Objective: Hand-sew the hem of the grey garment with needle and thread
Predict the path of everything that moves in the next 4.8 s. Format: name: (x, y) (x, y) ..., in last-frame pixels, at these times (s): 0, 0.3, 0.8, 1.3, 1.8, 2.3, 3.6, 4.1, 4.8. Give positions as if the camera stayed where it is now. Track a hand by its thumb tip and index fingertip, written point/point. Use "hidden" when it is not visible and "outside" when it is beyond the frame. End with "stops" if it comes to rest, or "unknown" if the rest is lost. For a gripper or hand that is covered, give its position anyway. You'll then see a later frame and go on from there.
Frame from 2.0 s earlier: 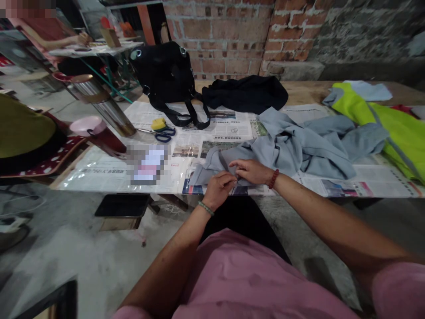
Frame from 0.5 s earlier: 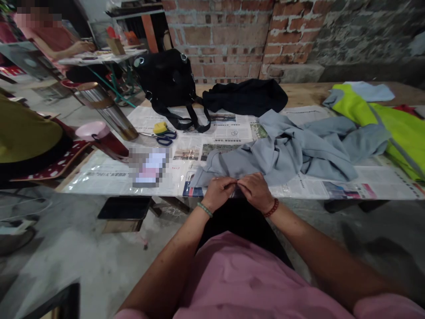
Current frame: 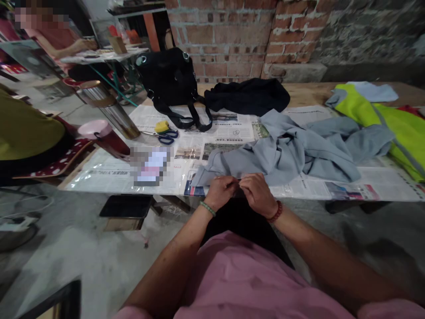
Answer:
grey garment: (294, 151) (293, 150) (298, 145) (301, 142) (295, 148) (296, 150) (289, 143) (288, 146) (288, 147)
sewing needle with thread: (238, 181) (233, 181) (251, 135) (256, 125) (267, 154) (270, 151) (288, 152) (245, 198) (237, 185)
left hand: (236, 184)/(240, 185) (235, 184)/(238, 187) (237, 184)/(240, 186) (238, 184)/(240, 185) (237, 186)/(240, 183) (195, 181)/(198, 181) (230, 179)/(234, 180) stops
right hand: (244, 187)/(240, 189) (240, 183)/(238, 184) (252, 133)/(254, 132) (258, 121)/(257, 120) (267, 154)/(268, 153) (271, 153)/(270, 152) (294, 154)/(293, 150) (247, 205)/(243, 209) (237, 187)/(236, 193)

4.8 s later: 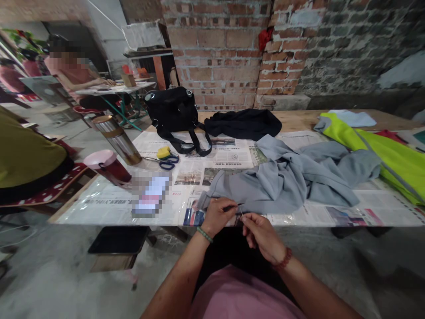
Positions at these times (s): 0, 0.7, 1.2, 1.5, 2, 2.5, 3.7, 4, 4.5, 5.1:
sewing needle with thread: (241, 214) (243, 206) (237, 206) (240, 198) (246, 182) (246, 162) (239, 197) (238, 198) (238, 200) (235, 197)
right hand: (241, 217)/(241, 223) (252, 208)/(248, 210) (239, 205)/(239, 210) (240, 196)/(240, 200) (246, 181)/(247, 181) (245, 162)/(245, 160) (244, 196)/(237, 199) (244, 199)/(236, 203) (244, 200)/(237, 204) (241, 198)/(231, 193)

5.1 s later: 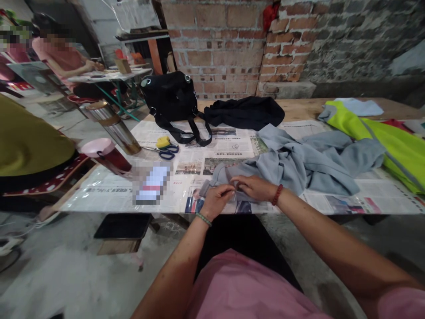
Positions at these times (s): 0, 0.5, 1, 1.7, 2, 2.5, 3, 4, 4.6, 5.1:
sewing needle with thread: (234, 186) (234, 192) (235, 191) (243, 163) (243, 150) (244, 142) (250, 161) (264, 160) (237, 209) (234, 200)
left hand: (233, 192)/(236, 191) (231, 193)/(234, 185) (232, 196)/(235, 186) (230, 197)/(233, 181) (230, 197)/(232, 181) (231, 197)/(232, 181) (230, 200)/(235, 183) (228, 197)/(231, 198) stops
right hand: (240, 186)/(230, 182) (236, 198)/(234, 195) (238, 195)/(234, 195) (244, 159)/(244, 163) (243, 146)/(243, 151) (243, 138)/(243, 143) (251, 157)/(249, 160) (268, 165)/(267, 159) (236, 210)/(233, 212) (234, 206)/(231, 208)

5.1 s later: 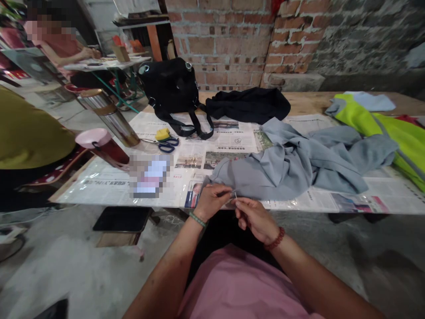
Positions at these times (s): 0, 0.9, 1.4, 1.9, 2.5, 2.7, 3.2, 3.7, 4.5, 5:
sewing needle with thread: (236, 196) (243, 185) (234, 192) (235, 182) (240, 174) (241, 169) (246, 141) (241, 151) (233, 187) (232, 187)
right hand: (236, 202)/(232, 204) (250, 181)/(245, 183) (235, 193)/(233, 196) (234, 181)/(235, 186) (239, 171)/(241, 174) (243, 164)/(243, 164) (247, 140)/(249, 140) (241, 151)/(238, 150) (239, 186)/(233, 192) (237, 186)/(231, 188)

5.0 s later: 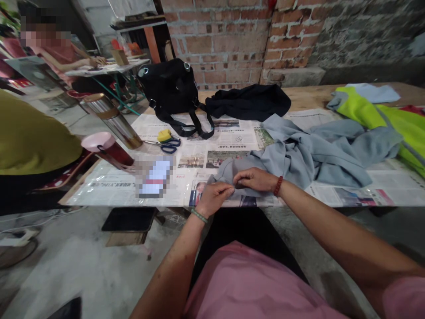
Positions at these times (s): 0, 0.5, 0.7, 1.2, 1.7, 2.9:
grey garment: (299, 155) (298, 155) (299, 155) (297, 155) (296, 155) (304, 148)
sewing needle with thread: (234, 184) (235, 178) (234, 189) (233, 188) (244, 157) (266, 141)
left hand: (233, 190)/(234, 193) (232, 189)/(233, 194) (232, 188)/(233, 195) (231, 191)/(234, 192) (230, 190)/(234, 192) (232, 171)/(234, 166)
right hand: (239, 183)/(233, 186) (242, 180)/(233, 178) (238, 199)/(233, 190) (236, 192)/(232, 192) (244, 154)/(245, 158) (267, 136)/(267, 139)

